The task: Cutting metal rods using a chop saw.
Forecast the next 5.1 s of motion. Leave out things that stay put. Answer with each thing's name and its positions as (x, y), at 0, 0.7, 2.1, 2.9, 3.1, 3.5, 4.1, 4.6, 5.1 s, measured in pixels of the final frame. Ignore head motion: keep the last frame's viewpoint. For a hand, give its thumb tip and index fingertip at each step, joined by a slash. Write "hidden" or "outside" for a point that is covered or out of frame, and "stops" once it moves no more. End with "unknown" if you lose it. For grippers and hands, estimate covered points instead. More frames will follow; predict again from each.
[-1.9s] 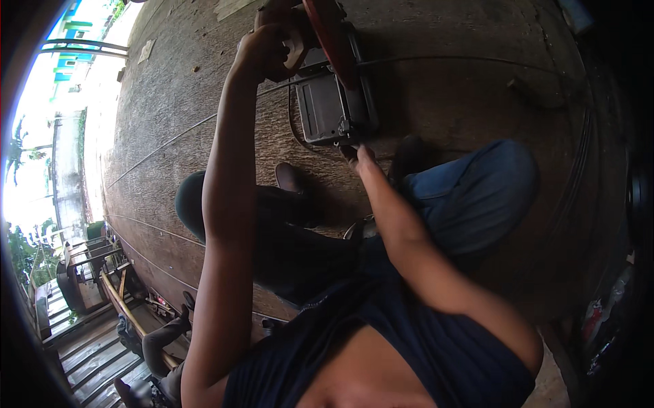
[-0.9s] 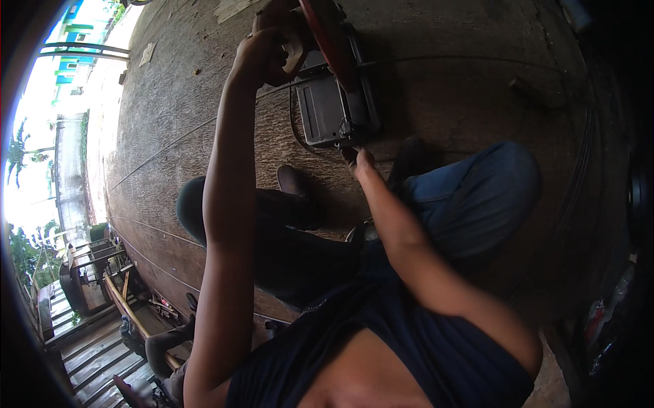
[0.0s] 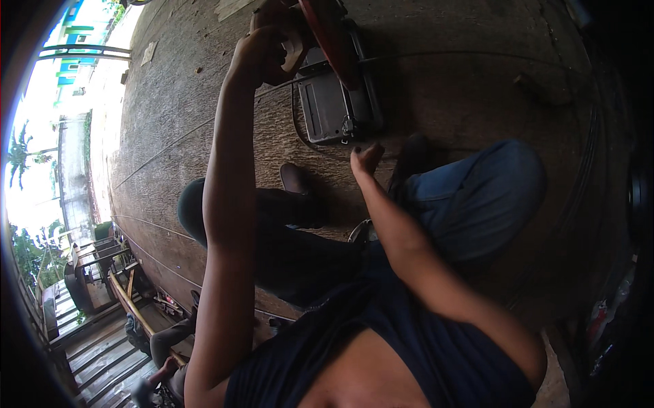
left hand: (279, 31)/(282, 40) (282, 32)/(284, 40) (282, 30)/(284, 35) (277, 21)/(283, 30) (269, 14)/(277, 24) (276, 12)/(282, 19) (276, 27)/(278, 32) (282, 34)/(283, 39) (289, 42)/(291, 45)
right hand: (356, 140)/(364, 139) (366, 134)/(357, 137) (353, 138)/(359, 134) (298, 17)/(329, 4) (284, 12)/outside (299, 6)/outside (304, 14)/(321, 3) (308, 26)/outside (293, 38)/outside

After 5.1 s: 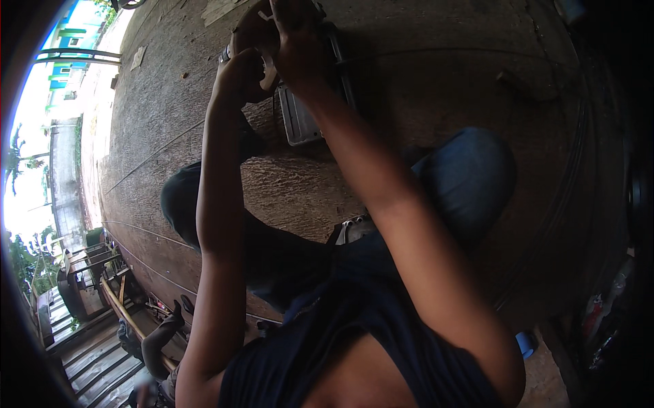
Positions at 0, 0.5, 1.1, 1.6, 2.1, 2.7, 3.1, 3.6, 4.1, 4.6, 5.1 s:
red chop saw: (294, 63) (278, 64) (279, 64) (279, 64) (275, 67) (276, 67) (275, 68) stops
left hand: (248, 51)/(251, 54) (250, 58)/(250, 62) (256, 64)/(254, 70) (257, 65)/(255, 72) (256, 67)/(256, 75) (256, 68)/(257, 76) (258, 67)/(258, 75) (258, 68)/(260, 77) stops
right hand: (252, 47)/(272, 7) (252, 53)/(271, 13) (256, 57)/(274, 18) (259, 56)/(276, 19) (267, 55)/(278, 19) (265, 56)/(279, 20) (271, 53)/(279, 20) (276, 45)/(288, 9) (271, 55)/(278, 19) (274, 58)/(280, 19) (276, 59)/(281, 24)

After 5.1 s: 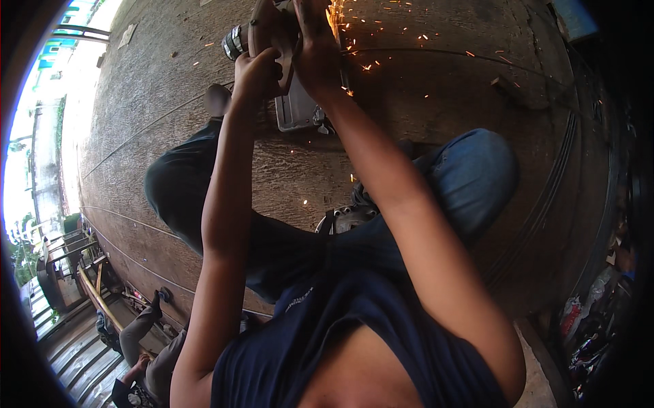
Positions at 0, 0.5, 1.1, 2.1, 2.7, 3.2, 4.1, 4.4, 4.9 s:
red chop saw: (291, 51) (294, 50) (291, 53) (295, 52) (299, 51) (305, 34) (311, 28) stops
long metal rod: (439, 51) (439, 51) (439, 51) (439, 51) (439, 51) (440, 53) (438, 38) stops
left hand: (277, 50)/(275, 59) (279, 51)/(278, 59) (278, 53)/(277, 59) (283, 55)/(279, 57) outside (245, 15)/outside (261, 11)/outside (262, 8)/outside (264, 6)/outside
right hand: (298, 38)/(310, 4) (304, 40)/(310, 7) (302, 39)/(311, 6) (306, 43)/(313, 11) outside (407, 53)/(403, 43) (402, 37)/(401, 34) stops

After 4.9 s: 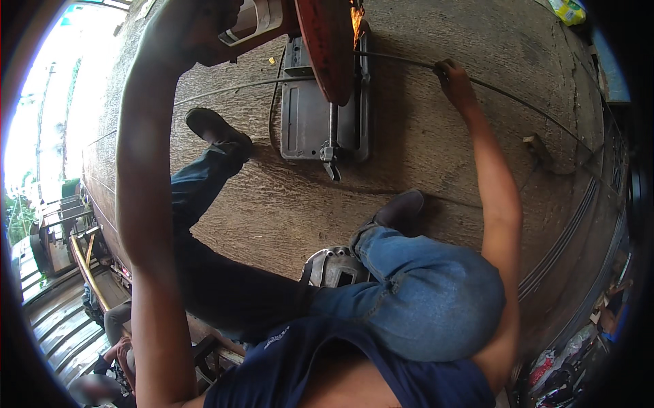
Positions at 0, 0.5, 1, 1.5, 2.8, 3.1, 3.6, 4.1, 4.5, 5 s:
left hand: (259, 28)/outside (249, 31)/outside (255, 29)/outside (256, 29)/outside (255, 32)/outside (298, 6)/outside (280, 12)/outside (260, 20)/outside (250, 25)/outside (233, 35)/outside

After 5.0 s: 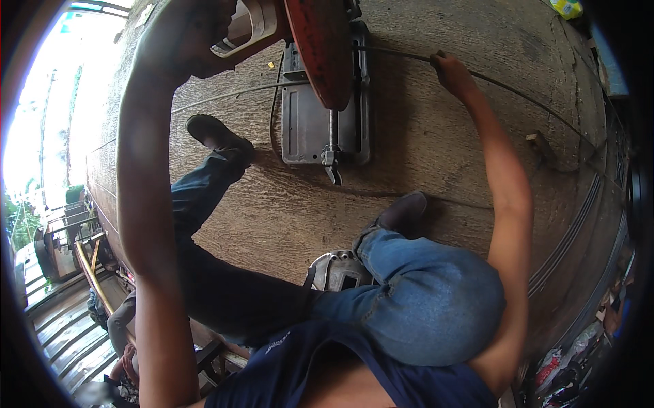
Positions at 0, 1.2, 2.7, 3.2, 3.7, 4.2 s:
red chop saw: (319, 69) (318, 67) (325, 56) stops
long metal rod: (480, 76) (480, 79) hidden (586, 95) hidden (443, 9)
left hand: (227, 42)/(228, 3) (209, 51)/(219, 10) unknown

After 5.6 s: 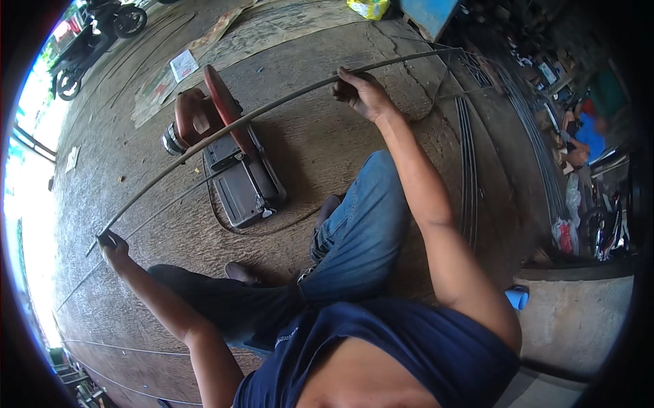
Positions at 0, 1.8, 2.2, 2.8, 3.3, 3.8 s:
long metal rod: (261, 110) (381, 68) (431, 89) (445, 186) (451, 188) (460, 185)
left hand: (113, 240)/(106, 240) outside outside (352, 56)/(345, 63) (284, 88)/(280, 85) (285, 93)/(273, 84)
right hand: (344, 70)/(338, 76) (422, 180)/(425, 175) (442, 185)/(435, 191) (437, 248)/(435, 260) (441, 226)/(444, 227) (448, 195)/(451, 194)

